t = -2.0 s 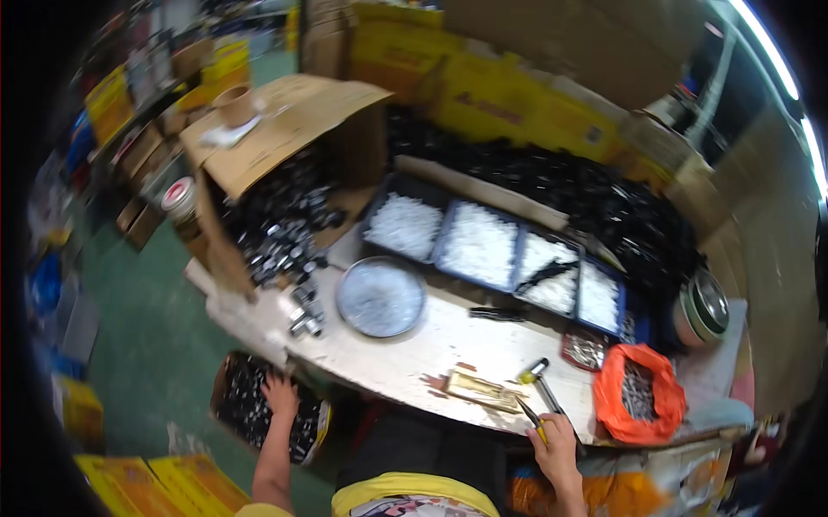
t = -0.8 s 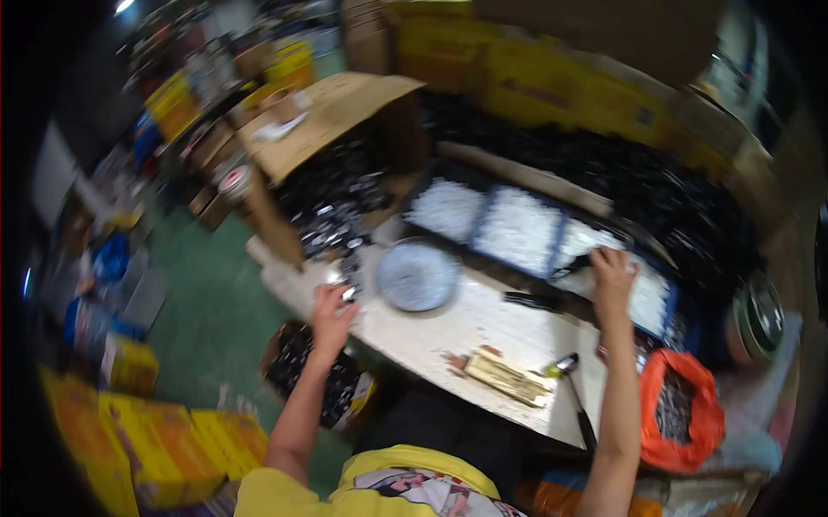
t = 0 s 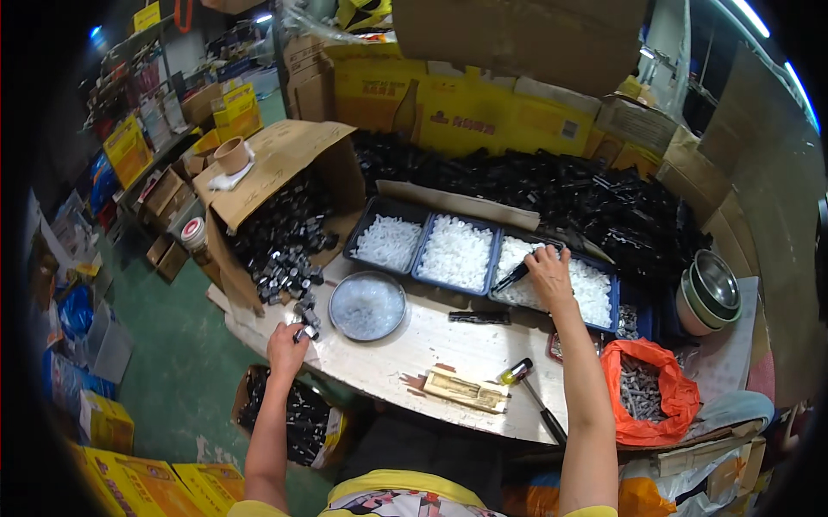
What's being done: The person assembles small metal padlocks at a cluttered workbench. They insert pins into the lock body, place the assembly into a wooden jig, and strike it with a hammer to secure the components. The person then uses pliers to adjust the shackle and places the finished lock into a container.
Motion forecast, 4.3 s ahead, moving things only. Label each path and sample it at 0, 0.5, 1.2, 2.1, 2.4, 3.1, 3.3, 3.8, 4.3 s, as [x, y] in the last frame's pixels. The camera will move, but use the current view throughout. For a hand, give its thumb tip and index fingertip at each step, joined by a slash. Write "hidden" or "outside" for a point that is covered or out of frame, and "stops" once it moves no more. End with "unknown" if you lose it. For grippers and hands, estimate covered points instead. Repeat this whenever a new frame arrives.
black lock body channel: [550, 249] [477, 373] [471, 389] [460, 388] stops
small metal end cap: [305, 332] [295, 335] [424, 368] [443, 381] [447, 381] [438, 381] stops
white plastic wheel: hidden hidden hidden hidden hidden hidden hidden [461, 257] [462, 324]
left hand: [303, 339]/[300, 328] [303, 341]/[291, 329] [422, 369]/[425, 363] [441, 378]/[436, 375] [442, 375]/[437, 367] [460, 271]/[456, 267] [462, 270]/[457, 266] [466, 257]/[464, 262] [459, 319]/[465, 318]
right hand: [534, 267]/[530, 261] [487, 386]/[470, 373] [448, 393]/[440, 381] [478, 386]/[475, 379] [506, 380]/[508, 370] [543, 405]/[550, 400] [563, 389]/[576, 382] [582, 386]/[590, 386] [565, 352]/[564, 349]

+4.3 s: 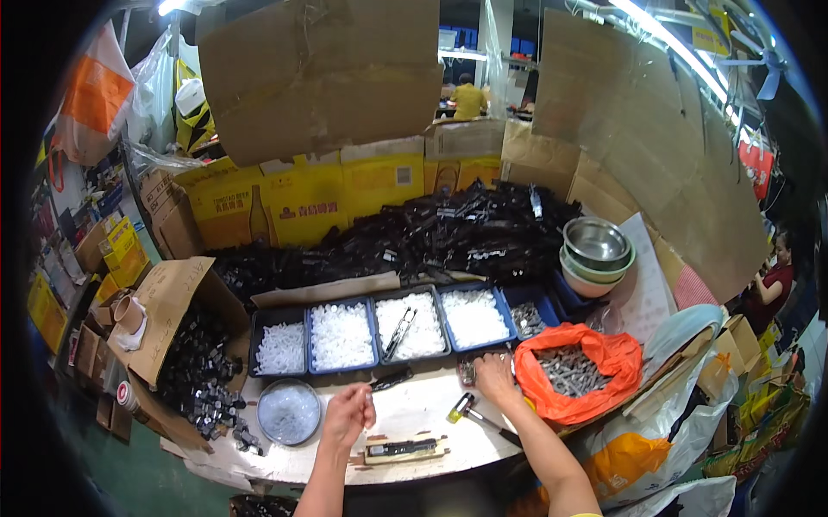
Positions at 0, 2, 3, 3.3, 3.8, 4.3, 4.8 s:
black lock body channel: [404, 447] [404, 447] hidden hidden [398, 448] [386, 449] [403, 445]
white plastic wheel: [367, 396] [392, 461] hidden hidden hidden [384, 448] hidden
left hand: [362, 392]/[367, 389] [391, 461]/[394, 454] [396, 453]/[400, 455] [385, 455]/[394, 439] [379, 452]/[379, 440] [381, 449]/[381, 441] [390, 448]/[386, 443]
right hand: [481, 371]/[480, 368] [567, 308]/[570, 297] [407, 460]/[408, 453] [400, 451]/[403, 448] [415, 442]/[416, 441] [398, 445]/[396, 442] [436, 420]/[435, 418]

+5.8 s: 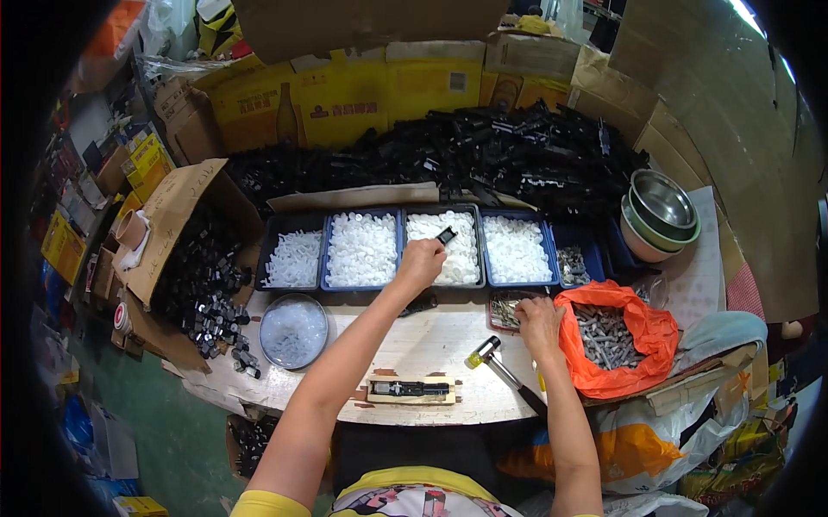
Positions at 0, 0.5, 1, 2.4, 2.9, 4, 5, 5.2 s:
white plastic roller: hidden [431, 323] [422, 391] [403, 386] [407, 385] hidden hidden hidden
left hand: [444, 255]/[441, 254] [433, 325]/[436, 317] [418, 395]/[424, 384] [407, 399]/[404, 380] [408, 398]/[407, 379] [405, 397]/[406, 383] [504, 269]/[508, 268] [507, 263]/[508, 262]
right hand: [519, 314]/[520, 312] [481, 338]/[486, 339] [425, 378]/[433, 380] [425, 392]/[422, 389] [423, 391]/[419, 385] [425, 394]/[416, 388] [519, 321]/[513, 315] [517, 316]/[513, 312]

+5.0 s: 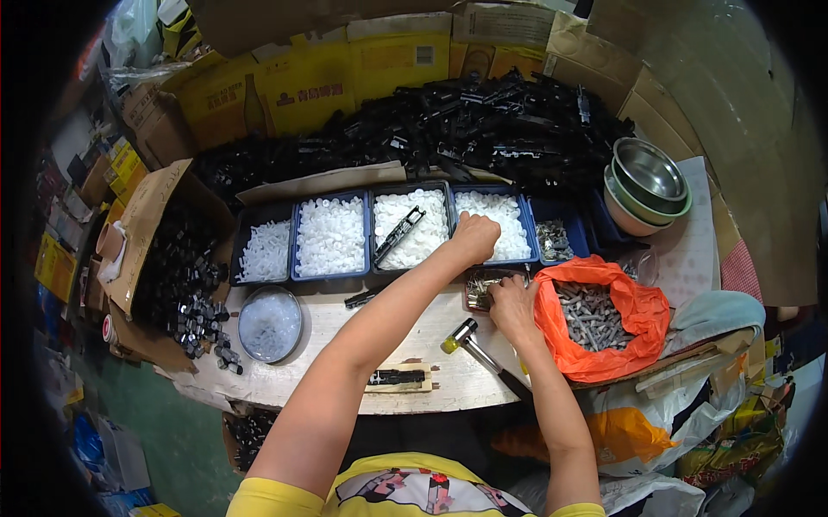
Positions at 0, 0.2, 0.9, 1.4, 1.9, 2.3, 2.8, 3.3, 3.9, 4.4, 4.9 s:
black lock body channel: [395, 376] [395, 376] hidden hidden hidden [385, 375] [389, 375] [392, 375] [377, 379] stops
small white plastic roller: hidden hidden [414, 365] [402, 376] [399, 370] [385, 376] hidden hidden hidden hidden hidden
left hand: [480, 246]/[484, 245] [483, 240]/[485, 238] [403, 367]/[411, 356] [392, 374]/[398, 367] [390, 370]/[393, 363] [372, 376]/[370, 369] [382, 383]/[382, 377] [386, 379]/[381, 369] [328, 311]/[325, 308] [286, 237]/[282, 233] [284, 232]/[278, 223]
right hand: [499, 300]/[492, 294] [496, 295]/[492, 291] [437, 366]/[433, 360] [420, 375]/[410, 370] [411, 379]/[409, 370] [406, 380]/[405, 377] [399, 379]/[396, 375] [445, 357]/[443, 349] [584, 323]/[591, 310] [575, 311]/[582, 308] [584, 312]/[587, 310]

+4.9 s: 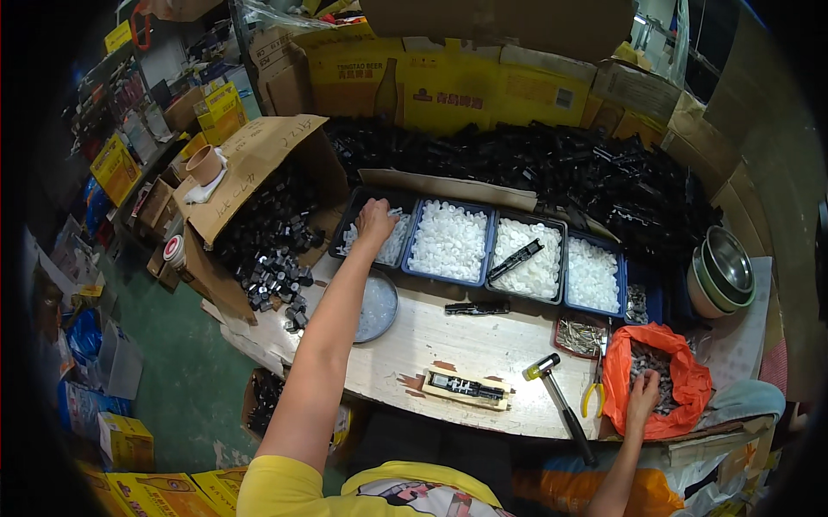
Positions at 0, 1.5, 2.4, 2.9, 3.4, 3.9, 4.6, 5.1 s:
gray plastic insert: hidden [630, 361] [521, 383] [469, 381] [479, 385] [475, 392] [487, 392] [486, 390]
left hand: [392, 220]/[388, 210] [343, 309]/[342, 307] [362, 318]/[363, 313] [438, 360]/[442, 357] [448, 373]/[452, 371] [463, 379]/[467, 378] [463, 393]/[467, 378] [462, 394]/[464, 389]
right hand: [641, 376]/[644, 374] [627, 363]/[634, 350] [528, 388]/[528, 378] [476, 387]/[474, 377] [478, 397]/[477, 386] [491, 396]/[493, 394] [502, 393]/[501, 397] [498, 390]/[506, 393]

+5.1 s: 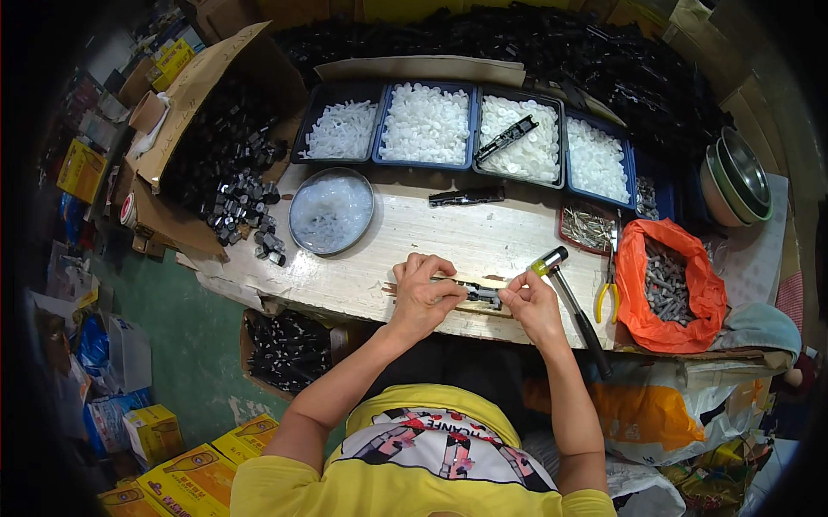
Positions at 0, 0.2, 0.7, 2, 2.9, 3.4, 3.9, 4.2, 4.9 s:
yellow and black headed mallet: [577, 309] [577, 309] hidden [572, 302] [555, 331] [548, 343] [536, 306] [524, 294] [506, 318]
black lock body channel: [474, 293] [473, 291] [472, 293] [472, 298] [469, 296] [468, 295] [453, 293] [446, 293] [455, 294]
black lock cover channel: [467, 196] [467, 196] [467, 196] [473, 290] [472, 287] [474, 286] [462, 284] [459, 285] [455, 285]
left hand: [460, 300]/[461, 294] [459, 298]/[461, 294] [463, 300]/[462, 297] [435, 297]/[456, 286] [433, 299]/[465, 289] [435, 291]/[470, 279] [431, 295]/[444, 258] [427, 299]/[416, 258] [431, 306]/[429, 259]
right hand: [500, 292]/[510, 295] [499, 294]/[509, 296] [501, 218]/[498, 214] [561, 289]/[564, 281] [525, 314]/[531, 297] [509, 327]/[515, 311] [489, 285]/[497, 282] [473, 275]/[481, 274] [469, 301]/[475, 291]

